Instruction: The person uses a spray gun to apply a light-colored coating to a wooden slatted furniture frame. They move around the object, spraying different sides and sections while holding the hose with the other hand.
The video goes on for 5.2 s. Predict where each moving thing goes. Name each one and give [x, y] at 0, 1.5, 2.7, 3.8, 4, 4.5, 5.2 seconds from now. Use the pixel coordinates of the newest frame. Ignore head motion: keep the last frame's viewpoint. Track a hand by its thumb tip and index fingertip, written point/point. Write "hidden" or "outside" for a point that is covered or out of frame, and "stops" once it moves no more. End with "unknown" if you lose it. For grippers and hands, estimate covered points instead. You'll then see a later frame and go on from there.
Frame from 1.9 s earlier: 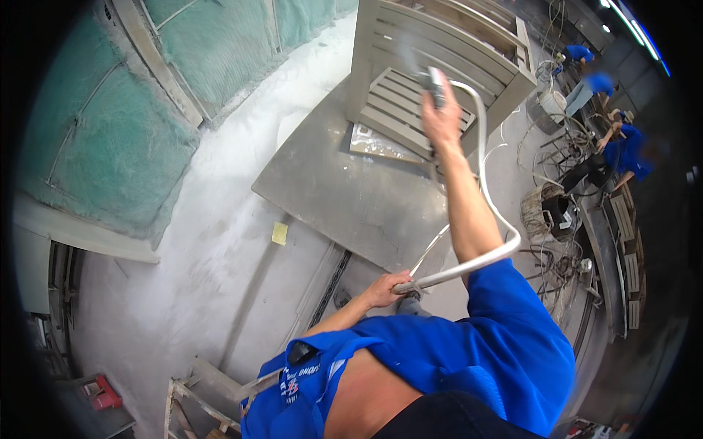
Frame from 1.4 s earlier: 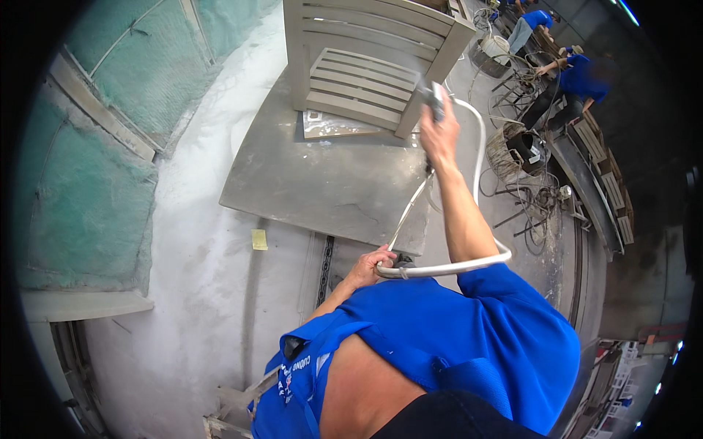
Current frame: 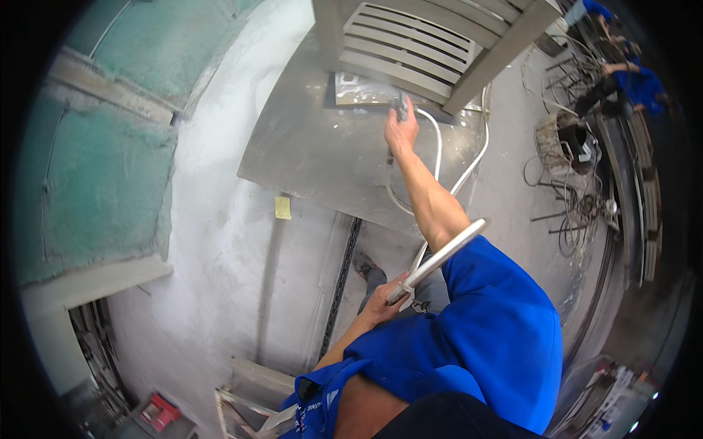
gray metal spray gun: [401, 108] [440, 116] [513, 178] [610, 209] [611, 208] [600, 233] [620, 252]
white spray hose: [442, 257] [483, 308] [522, 296] [571, 237] [574, 231] [557, 239] [574, 270]
left hand: [411, 297]/[414, 285] [420, 287]/[414, 288] [483, 291]/[476, 291] [570, 230]/[565, 224] [573, 229]/[567, 222] [556, 233]/[552, 226] [573, 256]/[568, 250]
right hand: [392, 112]/[407, 96] [440, 132]/[430, 107] [509, 187]/[514, 166] [612, 209]/[610, 201] [615, 211]/[613, 205] [603, 230]/[602, 226] [625, 251]/[620, 247]

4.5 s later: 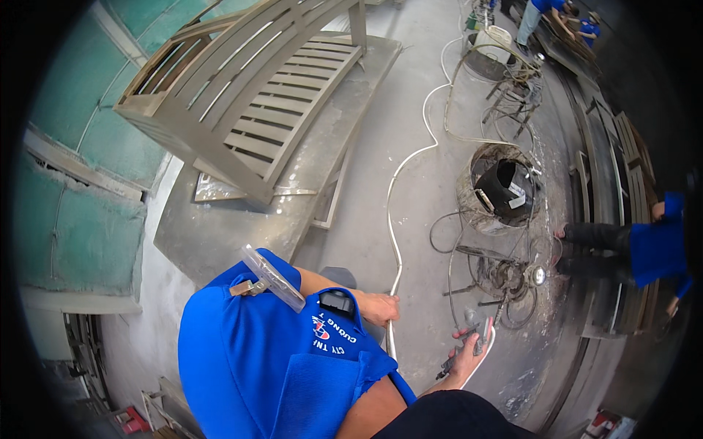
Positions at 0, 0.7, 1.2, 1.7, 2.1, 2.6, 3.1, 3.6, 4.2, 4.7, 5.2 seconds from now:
gray metal spray gun: [475, 335] [516, 368] [451, 391] [483, 316] [478, 278] [469, 259] [479, 248] [475, 251] [484, 208] [325, 250] [300, 194]
white spray hose: [391, 338] [433, 380] [413, 420] [463, 361] [496, 324] [509, 296] [487, 315] [463, 322] [458, 270] [443, 197] [469, 164]
left hand: [389, 331]/[385, 321] [435, 361]/[429, 351] [412, 394]/[410, 389] [458, 335]/[464, 329] [471, 298]/[473, 293] [482, 284]/[486, 275] [466, 295]/[470, 288] [443, 310]/[445, 306] [443, 262]/[443, 258] [398, 259]/[399, 252] [405, 223]/[403, 218]
right hand: [476, 332]/[489, 320] [518, 371]/[531, 352] [438, 411]/[474, 368] [474, 326]/[475, 294] [476, 293]/[465, 263] [474, 271]/[458, 246] [481, 255]/[472, 235] [478, 263]/[468, 238] [481, 215]/[477, 192] [339, 247]/[313, 254] [336, 187]/[287, 204]

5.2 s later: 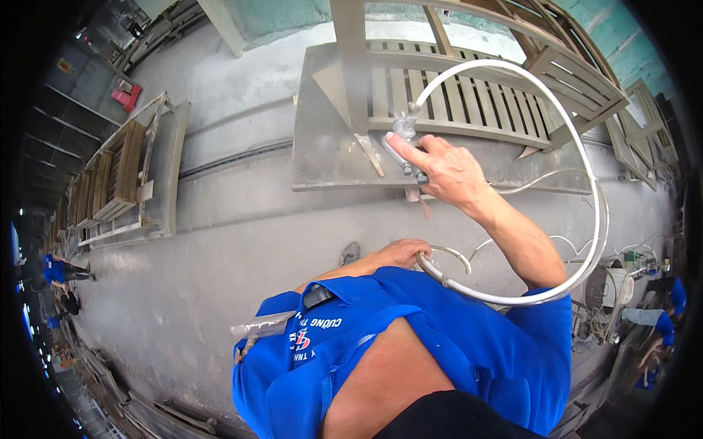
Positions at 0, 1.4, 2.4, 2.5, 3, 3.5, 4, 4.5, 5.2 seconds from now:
gray metal spray gun: [404, 147] [621, 169] [620, 188] [609, 179] [494, 133] [556, 112] [510, 148] [459, 156] [510, 192]
white spray hose: [500, 300] [532, 284] [565, 279] [564, 282] [530, 262] [526, 283] [518, 280] [487, 262] [534, 279]
left hand: [422, 260]/[425, 256] [493, 226]/[503, 223] [532, 249]/[531, 246] [526, 251]/[527, 246] [477, 261]/[482, 252] [464, 259]/[471, 250] [457, 259]/[466, 250] [436, 278]/[437, 270] [486, 258]/[490, 249]
right hand: [427, 178]/[389, 139] [614, 166]/[621, 153] [615, 185]/[622, 178] [605, 181]/[611, 171] [494, 144]/[491, 116] [549, 114]/[552, 97] [509, 148]/[503, 137] [453, 150]/[451, 146] [505, 188]/[503, 176]

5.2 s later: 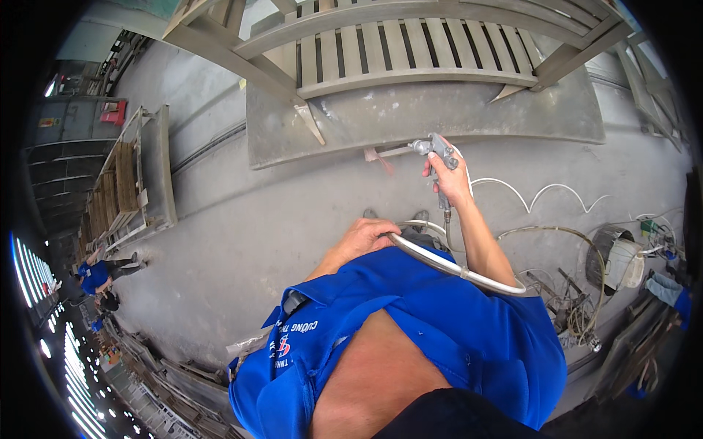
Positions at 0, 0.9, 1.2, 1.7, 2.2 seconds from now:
gray metal spray gun: [439, 156] [510, 129] [563, 128] [526, 42] [499, 35]
white spray hose: [459, 271] [480, 243] [508, 219] [526, 162] [506, 183]
left hand: [393, 242]/[397, 232] [416, 206]/[423, 197] [461, 191]/[469, 184] [475, 164]/[480, 153] [442, 177]/[451, 165]
right hand: [427, 154]/[433, 136] [502, 127]/[515, 115] [559, 122]/[563, 119] [544, 35]/[542, 33] [496, 26]/[492, 26]

